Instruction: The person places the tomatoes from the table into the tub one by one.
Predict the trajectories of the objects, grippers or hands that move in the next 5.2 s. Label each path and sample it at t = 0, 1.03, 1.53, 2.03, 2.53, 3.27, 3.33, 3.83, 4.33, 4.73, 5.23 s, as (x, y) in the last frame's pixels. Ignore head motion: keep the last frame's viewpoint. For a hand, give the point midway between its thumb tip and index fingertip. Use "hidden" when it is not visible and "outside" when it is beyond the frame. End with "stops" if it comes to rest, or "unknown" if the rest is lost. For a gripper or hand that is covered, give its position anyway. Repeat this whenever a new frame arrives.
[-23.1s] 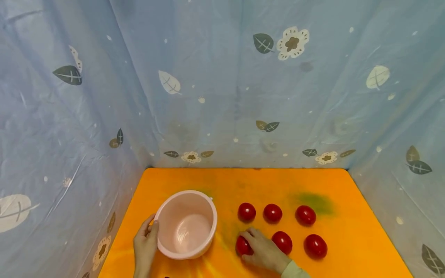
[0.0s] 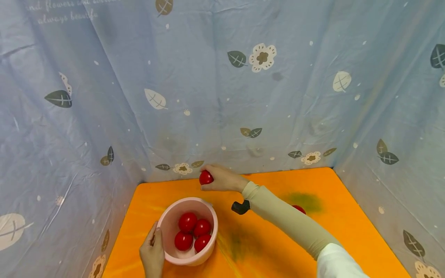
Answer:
red tomato: (207, 178) (184, 221) (186, 224) (199, 228) (201, 229) stops
right hand: (200, 181) (181, 229) (185, 232) (197, 235) (197, 235) (198, 201) (203, 194) (255, 184) (284, 203) (289, 212) (291, 214)

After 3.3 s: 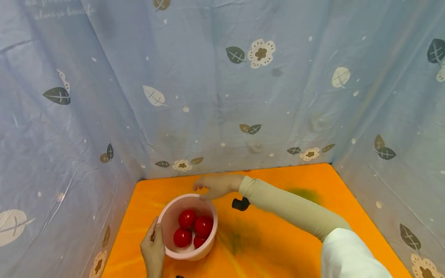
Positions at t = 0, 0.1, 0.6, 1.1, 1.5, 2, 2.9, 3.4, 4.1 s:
red tomato: (294, 205) (294, 205) (294, 205) (294, 205) (295, 209) (294, 209) (273, 187) (241, 165) (182, 185)
right hand: (198, 197) (203, 191) (254, 180) (283, 199) (288, 208) (290, 210) (269, 184) (237, 163) (180, 187)

